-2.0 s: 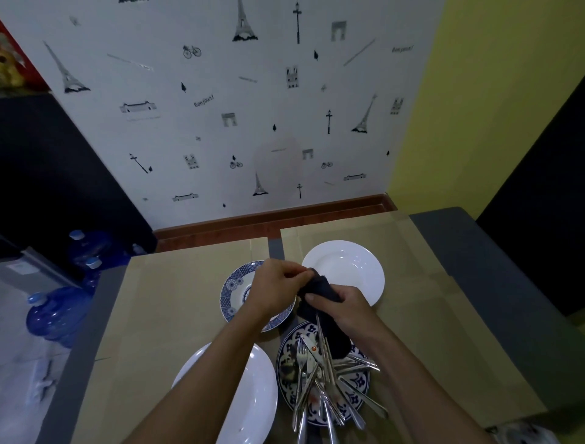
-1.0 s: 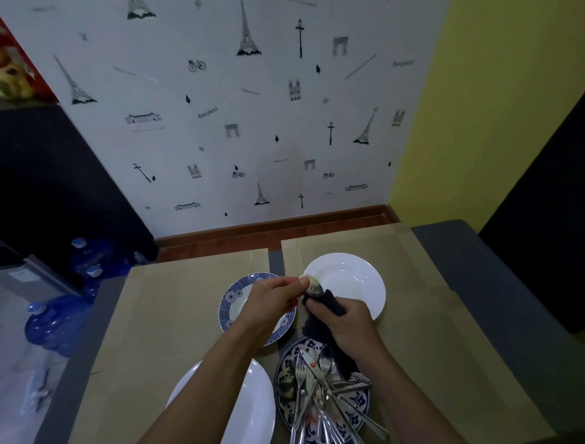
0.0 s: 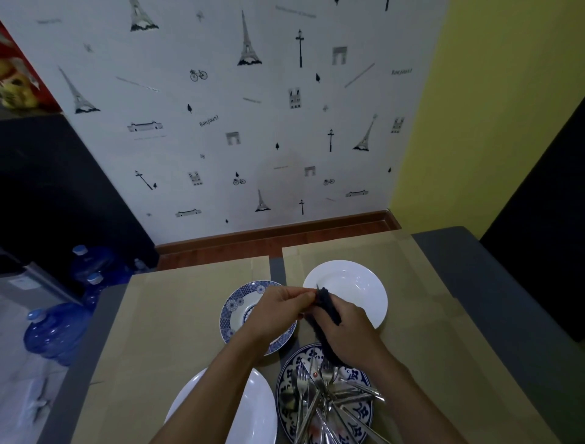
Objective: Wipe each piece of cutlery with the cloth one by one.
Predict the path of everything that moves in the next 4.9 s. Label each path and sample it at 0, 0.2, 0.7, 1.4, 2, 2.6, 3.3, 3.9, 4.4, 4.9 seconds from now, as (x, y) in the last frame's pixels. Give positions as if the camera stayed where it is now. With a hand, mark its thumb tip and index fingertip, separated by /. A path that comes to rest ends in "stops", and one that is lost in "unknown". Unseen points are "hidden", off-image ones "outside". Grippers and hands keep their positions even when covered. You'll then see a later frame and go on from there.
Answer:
dark blue cloth: (328, 320) (333, 323) (333, 350) (333, 327) (327, 334) (329, 346) (332, 345) (324, 337) (332, 367) (321, 326)
steel spoon: (326, 337) (327, 342) (316, 336) (327, 344) (311, 352) (311, 346) (313, 342) (314, 328) (293, 316) (316, 340)
left hand: (313, 292)/(325, 294) (307, 291)/(308, 296) (304, 286)/(310, 289) (307, 297)/(312, 304) (297, 299)/(305, 302) (296, 294)/(300, 296) (292, 292)/(297, 296) (291, 284)/(296, 287) (265, 278)/(271, 279) (292, 294)/(298, 297)
right hand: (313, 302)/(309, 307) (316, 300)/(317, 313) (303, 337)/(304, 329) (315, 295)/(312, 309) (308, 315)/(309, 310) (304, 325)/(307, 320) (302, 330)/(305, 322) (299, 311)/(301, 320) (303, 354)/(304, 352) (303, 297)/(303, 303)

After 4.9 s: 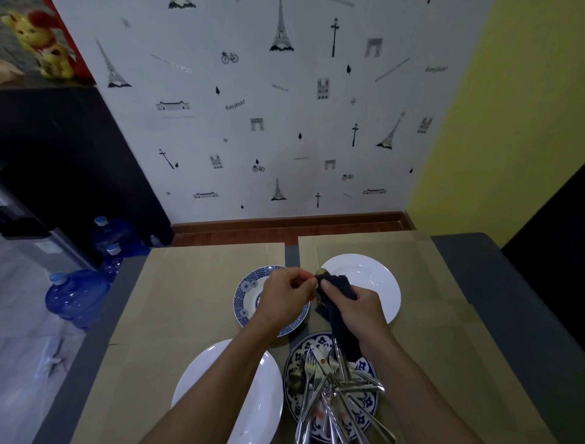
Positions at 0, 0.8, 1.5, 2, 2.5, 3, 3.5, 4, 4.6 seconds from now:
dark blue cloth: (337, 313) (328, 320) (334, 325) (348, 328) (371, 343) (377, 348) (369, 353) (348, 351) (348, 328)
steel spoon: (334, 325) (290, 320) (251, 319) (258, 319) stops
steel table knife: (338, 392) (338, 392) (338, 392) (338, 392) (338, 392) (340, 395) (332, 380) (339, 339) (334, 338)
left hand: (311, 280)/(317, 283) (293, 319)/(293, 320) (253, 321)/(253, 333) (283, 328)/(282, 329) (323, 382)/(317, 386) (345, 391)/(336, 401) (335, 373)/(336, 385) (338, 342)/(344, 351) (334, 338)/(339, 344)
right hand: (322, 284)/(321, 290) (325, 291)/(322, 297) (329, 298)/(328, 303) (342, 303)/(344, 305) (375, 314)/(366, 319) (376, 318)/(369, 323) (365, 324)/(359, 333) (338, 336)/(335, 330) (335, 309)/(340, 308)

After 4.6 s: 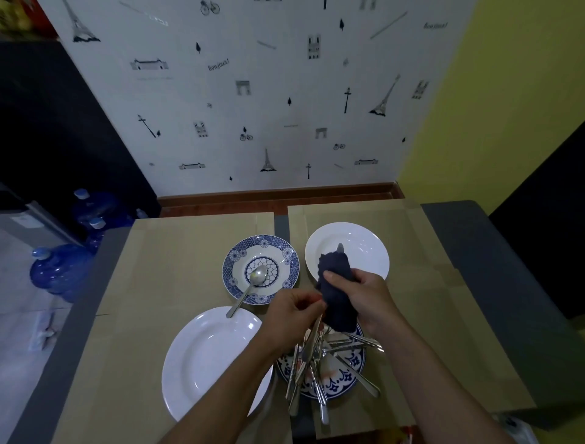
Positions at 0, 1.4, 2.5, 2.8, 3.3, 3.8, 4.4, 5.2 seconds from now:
dark blue cloth: (337, 292) (337, 270) (335, 271) (340, 261) (347, 257) (333, 280) (326, 312) (325, 288)
steel table knife: (323, 302) (325, 284) (326, 277) (325, 279) (325, 282) (322, 272) (305, 260) (312, 261)
left hand: (322, 302)/(328, 307) (327, 293)/(327, 296) (323, 287)/(333, 289) (319, 280)/(330, 290) (317, 286)/(328, 289) (308, 264)/(309, 285) (291, 225)/(296, 233) (309, 251)/(318, 255)
right hand: (324, 274)/(329, 273) (324, 252)/(331, 251) (320, 256)/(325, 252) (329, 245)/(331, 242) (349, 231)/(344, 237) (321, 258)/(318, 260) (308, 299)/(310, 307) (316, 262)/(312, 268)

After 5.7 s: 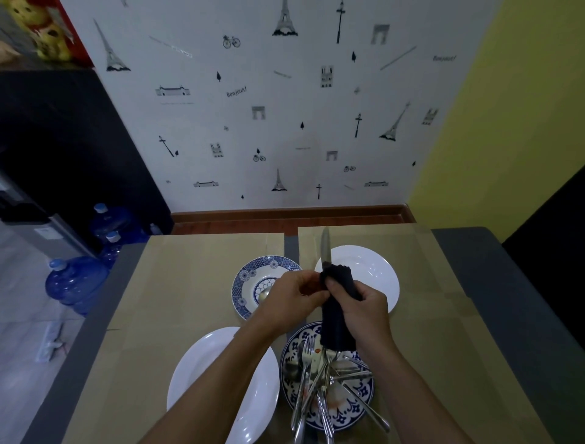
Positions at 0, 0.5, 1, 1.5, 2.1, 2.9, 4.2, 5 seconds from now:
dark blue cloth: (337, 308) (339, 306) (336, 310) (332, 313) (340, 320) (345, 313) (340, 333) (338, 310)
steel table knife: (326, 287) (323, 293) (319, 306) (304, 320) (264, 310) (267, 305) (264, 314) (264, 314)
steel fork: (303, 383) (303, 383) (303, 383) (303, 383) (303, 383) (303, 383) (324, 330) (326, 313)
left hand: (325, 291)/(331, 280) (326, 289)/(330, 292) (323, 296)/(329, 307) (308, 310)/(314, 316) (265, 313)/(268, 321) (270, 311)/(266, 310) (328, 326)/(336, 333) (328, 307)/(336, 319)
right hand: (328, 280)/(328, 286) (331, 280)/(329, 280) (330, 285)/(325, 290) (322, 290)/(328, 288) (334, 295)/(341, 299) (349, 284)/(339, 290) (336, 304)/(329, 313) (326, 291)/(329, 290)

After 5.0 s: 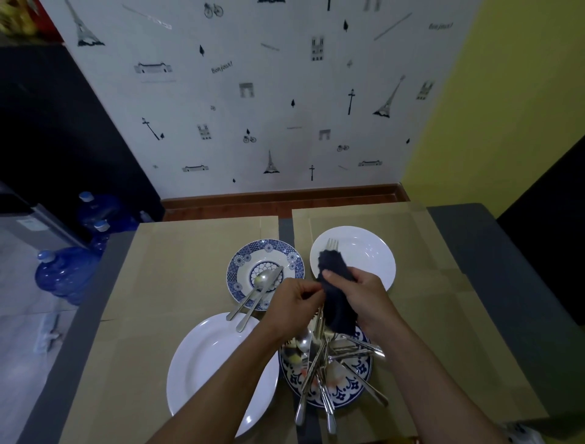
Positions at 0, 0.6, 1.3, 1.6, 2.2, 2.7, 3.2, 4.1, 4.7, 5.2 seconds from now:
dark blue cloth: (336, 292) (329, 307) (332, 312) (333, 297) (329, 302) (330, 306) (339, 294) (339, 289) (337, 284) (322, 298)
steel fork: (324, 295) (320, 303) (323, 291) (328, 294) (326, 295) (329, 293) (335, 284) (334, 280) (326, 288) (294, 296)
left hand: (326, 289)/(334, 301) (313, 257)/(316, 263) (314, 243)/(319, 249) (324, 248)/(316, 263) (308, 240)/(305, 256) (314, 250)/(320, 250) (320, 279)/(320, 283) (329, 298)/(333, 299) (326, 304)/(332, 307) (298, 295)/(304, 305)
right hand: (323, 273)/(326, 272) (308, 294)/(313, 289) (318, 280)/(319, 298) (312, 276)/(320, 284) (312, 283)/(321, 298) (313, 273)/(314, 289) (336, 259)/(330, 265) (339, 258)/(334, 259) (326, 261)/(331, 253) (315, 278)/(312, 272)

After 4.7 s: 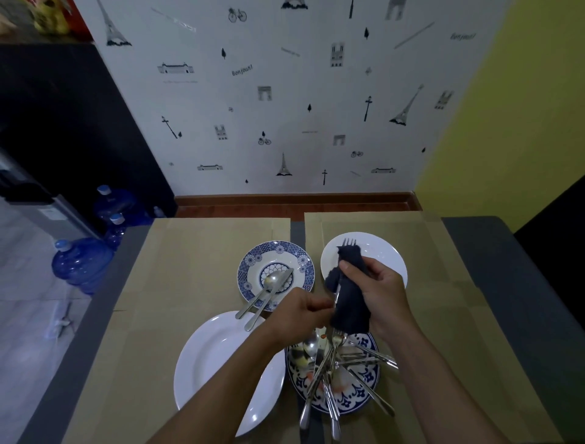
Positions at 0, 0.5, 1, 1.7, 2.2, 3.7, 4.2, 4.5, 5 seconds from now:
dark blue cloth: (349, 289) (333, 303) (346, 297) (356, 304) (369, 320) (337, 321) (346, 295) (346, 297) (339, 300)
steel fork: (338, 293) (306, 299) (253, 289) (259, 291) stops
second steel table knife: (314, 373) (314, 373) (314, 373) (314, 373) (314, 373) (328, 311) (332, 307) (337, 305) (328, 298)
left hand: (337, 309)/(343, 312) (308, 298)/(315, 309) (248, 297)/(251, 305) (286, 317)/(285, 317) (314, 366)/(308, 374) (327, 319)/(332, 323) (333, 313)/(338, 316) (330, 310)/(334, 315) (325, 309)/(325, 311)
right hand: (339, 266)/(344, 259) (327, 283)/(324, 276) (346, 277)/(343, 273) (356, 283)/(352, 279) (368, 298)/(364, 293) (331, 305)/(331, 296) (344, 273)/(347, 272) (337, 280)/(339, 281) (332, 284)/(331, 284)

